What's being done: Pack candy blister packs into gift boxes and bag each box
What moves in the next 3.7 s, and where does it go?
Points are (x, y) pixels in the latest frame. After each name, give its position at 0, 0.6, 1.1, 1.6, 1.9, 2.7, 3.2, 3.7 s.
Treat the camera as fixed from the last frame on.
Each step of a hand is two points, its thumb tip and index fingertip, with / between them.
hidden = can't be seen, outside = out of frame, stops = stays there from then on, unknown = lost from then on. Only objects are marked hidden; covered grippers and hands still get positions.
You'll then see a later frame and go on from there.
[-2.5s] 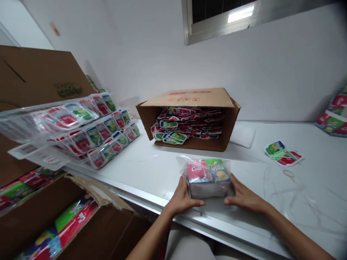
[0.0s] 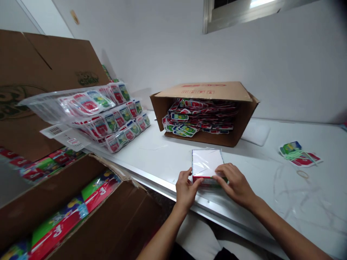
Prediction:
Cola/Sprite gift box in clear bag: (208, 166) (210, 167) (211, 172) (210, 176) (209, 165) (208, 163) (210, 160) (210, 164)
left hand: (200, 179)/(193, 167) (199, 165)/(193, 161) (200, 174)/(192, 165) (204, 178)/(194, 164) (193, 156)/(201, 158) (197, 175)/(198, 171) (194, 183)/(193, 182) unknown
right hand: (215, 176)/(213, 173) (212, 142)/(217, 147) (219, 151)/(217, 155) (221, 176)/(221, 161) (218, 183)/(222, 160) (221, 175)/(225, 181) (232, 183)/(237, 189) (237, 195)/(236, 190)

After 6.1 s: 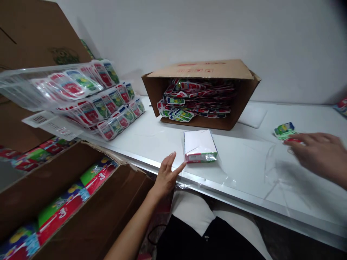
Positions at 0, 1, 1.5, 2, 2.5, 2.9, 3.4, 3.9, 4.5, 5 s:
Cola/Sprite gift box in clear bag: (200, 146) (199, 143) (199, 142) (200, 145) (199, 146) (200, 147) (201, 148) (201, 150) (202, 151) (149, 179)
left hand: (173, 171)/(185, 163) (191, 166)/(196, 157) (191, 161)/(194, 153) (190, 161)/(194, 155) (190, 162)/(192, 153) (185, 155)/(188, 152) (183, 152)/(183, 162) (183, 158)/(183, 157) (191, 148)/(189, 149) outside/(150, 157)

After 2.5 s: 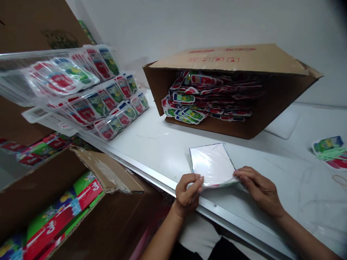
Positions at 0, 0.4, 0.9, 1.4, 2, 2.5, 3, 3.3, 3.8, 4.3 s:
Cola/Sprite gift box in clear bag: (213, 166) (214, 166) (214, 167) (213, 166) (215, 170) outside hidden outside (46, 218) (74, 192)
left hand: (200, 189)/(204, 179) (193, 177)/(198, 172) (191, 171)/(191, 183) (190, 173)/(190, 173) (202, 170)/(198, 164) unknown
right hand: (241, 178)/(234, 176) (239, 169)/(235, 171) (235, 165)/(236, 173) (236, 167)/(233, 165) (235, 170)/(228, 161) unknown

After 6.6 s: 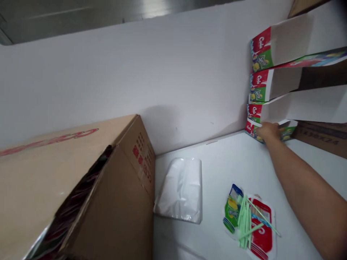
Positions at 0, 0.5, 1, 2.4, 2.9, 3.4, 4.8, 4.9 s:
open empty gift box: hidden (228, 178) (239, 215) hidden hidden hidden hidden hidden
open empty gift box: (268, 112) (268, 112) hidden outside hidden hidden hidden hidden

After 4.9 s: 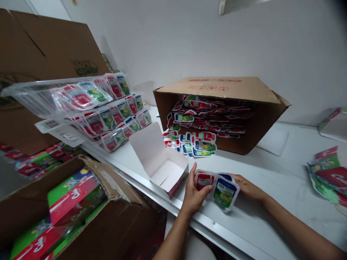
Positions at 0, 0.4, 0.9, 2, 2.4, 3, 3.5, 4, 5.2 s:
bunch of candy blister packs: (217, 188) (215, 187) (213, 185) (215, 185) (216, 187) (215, 186) (219, 191) (219, 193) (220, 195)
red and green candy blister pack: hidden hidden hidden hidden (192, 145) (216, 143) hidden hidden hidden
left hand: (212, 185)/(202, 167) (212, 190)/(211, 188) (210, 188)/(207, 188) (210, 188)/(207, 187) (213, 192)/(208, 185) (212, 190)/(208, 188) (213, 191)/(206, 177) (216, 198)/(213, 191) (217, 199)/(214, 188)
right hand: (232, 178)/(217, 183) (222, 166)/(211, 168) (213, 157)/(207, 154) (221, 169)/(220, 179) (202, 147)/(198, 144) (218, 144)/(217, 144) (229, 188)/(219, 190) (200, 152)/(202, 145) (205, 159)/(200, 150)

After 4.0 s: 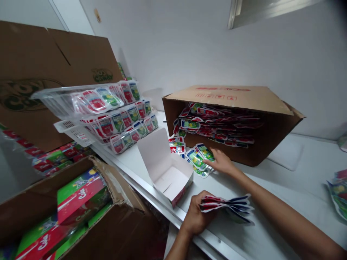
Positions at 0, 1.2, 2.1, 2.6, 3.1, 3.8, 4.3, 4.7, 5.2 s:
red and green candy blister pack: hidden hidden (206, 156) (206, 156) (223, 158) hidden hidden hidden hidden
red and green candy blister pack: hidden hidden hidden hidden hidden hidden (209, 150) (217, 177) hidden
left hand: (222, 211)/(219, 203) (224, 214)/(221, 201) (223, 212)/(213, 187) (222, 218)/(213, 200) (223, 212)/(220, 199) (222, 217)/(217, 202) (222, 216)/(217, 202) (222, 214)/(216, 198) (224, 219)/(217, 199)
right hand: (206, 160)/(208, 153) (211, 168)/(206, 158) (225, 195)/(235, 203) (222, 162)/(215, 160) (231, 156)/(225, 154) (211, 172)/(202, 161) (218, 153)/(220, 155) (226, 175)/(232, 178) (218, 169)/(212, 164)

